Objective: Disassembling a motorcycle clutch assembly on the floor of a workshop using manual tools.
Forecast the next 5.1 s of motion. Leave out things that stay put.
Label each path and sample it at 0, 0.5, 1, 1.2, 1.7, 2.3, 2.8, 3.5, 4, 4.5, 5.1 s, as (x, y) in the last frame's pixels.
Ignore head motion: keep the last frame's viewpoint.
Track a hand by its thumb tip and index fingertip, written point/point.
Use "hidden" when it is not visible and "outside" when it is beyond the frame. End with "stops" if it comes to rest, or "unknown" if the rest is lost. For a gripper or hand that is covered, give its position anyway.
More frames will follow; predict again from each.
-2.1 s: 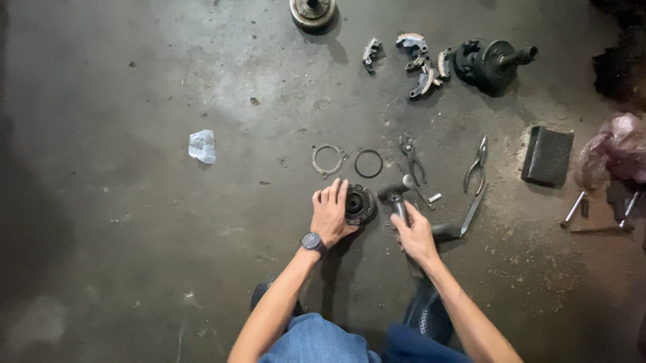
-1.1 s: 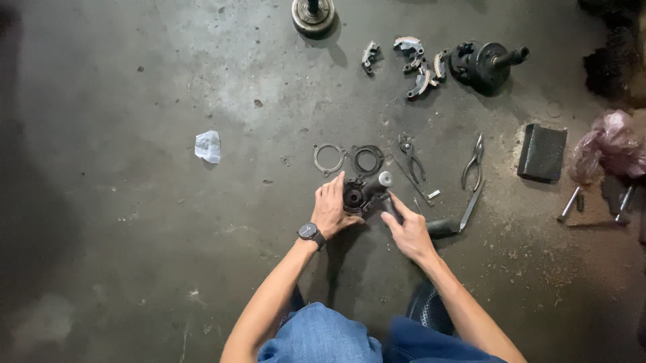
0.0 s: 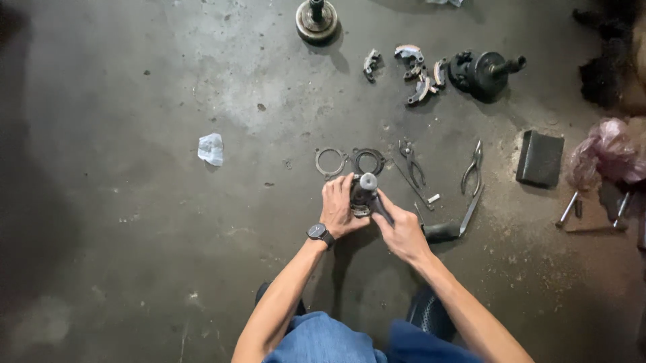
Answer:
metal hammer: (374, 200) (377, 201) (374, 200) (385, 199) (460, 138) (458, 147) stops
curved clutch shoe: (361, 209) (361, 209) (361, 209) (361, 209) (361, 209) (361, 209) (362, 201) (367, 200) (376, 205) (382, 200) (377, 206)
left hand: (369, 216)/(351, 171) (370, 216)/(351, 172) (373, 212)/(356, 164) (372, 213)/(349, 166) (342, 209)/(329, 194) (330, 200)/(326, 195) (347, 198)/(336, 195) (352, 209)/(356, 201) (362, 212)/(365, 202) (371, 210)/(367, 202) (371, 213)/(373, 213)
right hand: (375, 215)/(379, 188) (378, 214)/(384, 188) (376, 216)/(382, 190) (389, 211)/(397, 186) (447, 159)/(458, 138) (372, 199)/(381, 186) (365, 200)/(372, 191) (377, 203)/(377, 192) (382, 199)/(379, 187) (386, 198)/(384, 189) (391, 188)/(400, 176)

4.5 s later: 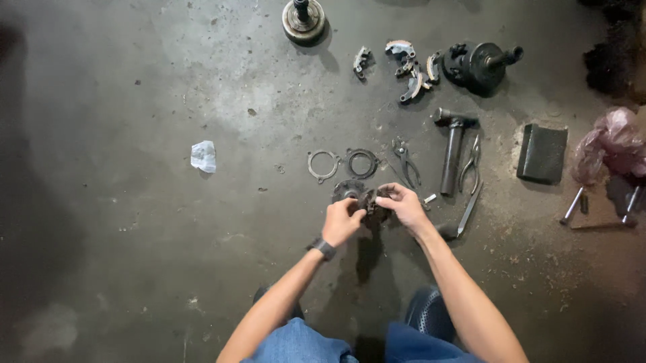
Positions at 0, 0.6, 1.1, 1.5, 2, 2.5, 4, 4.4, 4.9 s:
curved clutch shoe: hidden hidden hidden (341, 214) (322, 202) (301, 189) stops
curved clutch shoe: hidden hidden hidden hidden hidden (359, 204) (320, 197) (317, 203) hidden
curved clutch shoe: (376, 205) (371, 211) (375, 200) (372, 205) (373, 204) (367, 200) (380, 190) (381, 184) (349, 184)
left hand: (364, 216)/(360, 207) (365, 218)/(368, 218) (361, 209)/(364, 200) (342, 213)/(338, 205) (320, 203)/(325, 182) (354, 205)/(357, 197) (315, 204)/(311, 193) (340, 216)/(341, 201) (352, 192)/(349, 175)
right hand: (379, 203)/(378, 194) (384, 193)/(394, 180) (386, 202)/(381, 202) (369, 214)/(364, 209) (370, 214)/(371, 212) (371, 196)/(368, 198) (381, 191)/(389, 188) (383, 190)/(392, 188) (397, 169)/(399, 167)

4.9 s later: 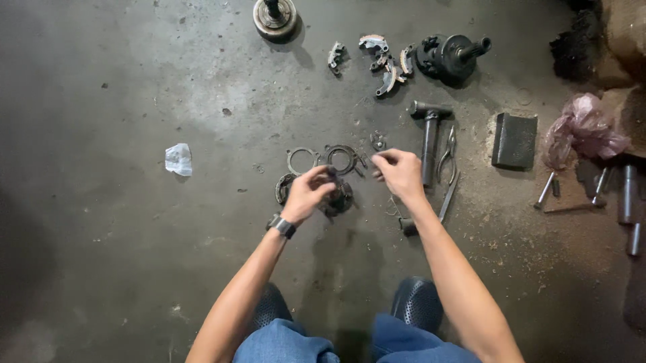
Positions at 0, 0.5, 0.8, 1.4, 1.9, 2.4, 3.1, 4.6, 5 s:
curved clutch shoe: (283, 188) (283, 188) (283, 188) (283, 188) (283, 188) (283, 188) hidden (292, 182) (298, 187)
curved clutch shoe: hidden hidden hidden (299, 192) (299, 192) (306, 191) (302, 182) (250, 209) (250, 209)
curved clutch shoe: (327, 177) (308, 175) (306, 178) (318, 202) (256, 194) (242, 206) stops
thin metal pick tool: hidden (389, 161) (338, 181) (345, 206) (364, 177) (388, 169) (322, 184) (377, 175) (323, 191)
left hand: (330, 185)/(328, 168) (310, 180)/(312, 162) (311, 184)/(314, 168) (325, 218)/(329, 201) (263, 199)/(255, 190) (295, 196)/(292, 192) (302, 187)/(305, 178) (282, 189)/(281, 182) (298, 191)/(301, 182)
right hand: (374, 160)/(375, 157) (386, 164)/(389, 161) (347, 186)/(344, 177) (331, 221)/(341, 211) (356, 184)/(366, 180) (386, 171)/(385, 164) (326, 189)/(326, 182) (378, 177)/(379, 173) (328, 192)/(327, 184)

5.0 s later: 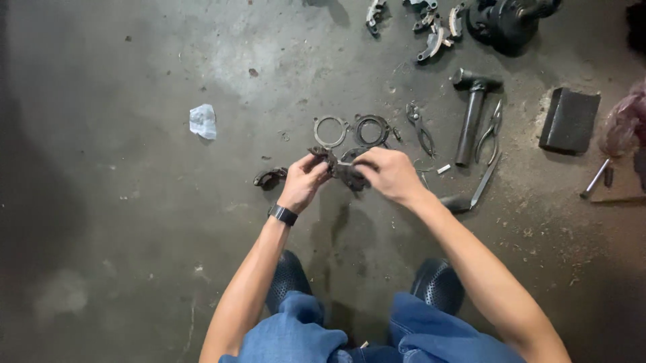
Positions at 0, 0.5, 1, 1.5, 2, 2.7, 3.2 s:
curved clutch shoe: (325, 158) (333, 163) (336, 171) (285, 159) (267, 171) (306, 183) (426, 147)
curved clutch shoe: (273, 178) (273, 178) (273, 178) (274, 176) (275, 174) (310, 186) (405, 158)
curved clutch shoe: (266, 177) (266, 177) (266, 177) (265, 175) (264, 173) (305, 183) (424, 151)
thin metal pick tool: (353, 164) (355, 169) (365, 195) (404, 152) (384, 139) (431, 164) hidden
left hand: (325, 163)/(328, 153) (334, 168)/(337, 158) (339, 177)/(340, 162) (294, 165)/(287, 151) (266, 179)/(259, 164) (294, 182)/(301, 173) (396, 155)/(420, 120)
right hand: (359, 165)/(359, 157) (358, 173)/(359, 166) (353, 203)/(372, 195) (406, 154)/(407, 148) (380, 147)/(382, 136) (333, 191)/(339, 166) (409, 158)/(404, 136)

